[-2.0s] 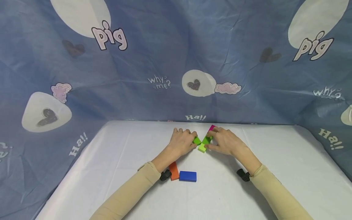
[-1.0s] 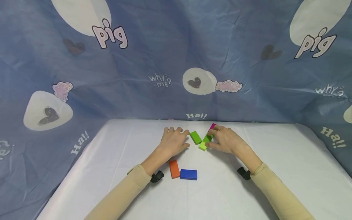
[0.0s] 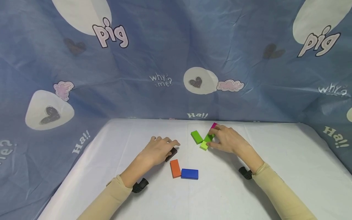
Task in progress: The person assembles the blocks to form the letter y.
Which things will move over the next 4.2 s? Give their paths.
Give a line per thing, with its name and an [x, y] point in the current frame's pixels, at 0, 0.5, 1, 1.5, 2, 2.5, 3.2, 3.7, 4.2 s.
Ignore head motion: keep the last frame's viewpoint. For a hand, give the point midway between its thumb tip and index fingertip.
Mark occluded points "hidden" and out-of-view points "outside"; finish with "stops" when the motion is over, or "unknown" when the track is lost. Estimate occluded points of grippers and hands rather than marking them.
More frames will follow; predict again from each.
dark brown block: [171, 155] [171, 155] [170, 155] [171, 153] [171, 152] [174, 147] [175, 145] [179, 139] [181, 133]
left hand: [171, 151] [167, 155] [169, 156] [168, 154] [170, 152] [172, 148] [174, 145] [177, 139] [179, 133]

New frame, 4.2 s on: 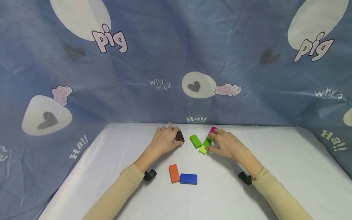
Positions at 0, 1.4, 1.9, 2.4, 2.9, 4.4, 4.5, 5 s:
dark brown block: [180, 137] [185, 132] [185, 133] [189, 131] stops
left hand: [177, 136] [182, 132] [180, 132] [183, 132] [184, 132] [191, 154] [191, 157] [191, 175]

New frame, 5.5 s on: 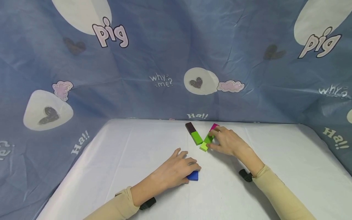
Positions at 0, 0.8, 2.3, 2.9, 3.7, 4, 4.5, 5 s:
blue block: [193, 175] [193, 168] [200, 156] stops
orange block: [176, 170] [176, 170] [176, 170] [176, 170] [176, 170] [176, 170] [179, 170] [187, 172]
left hand: [191, 176] [189, 168] [195, 158] [196, 157] [185, 163] [179, 170] [179, 173] [187, 174]

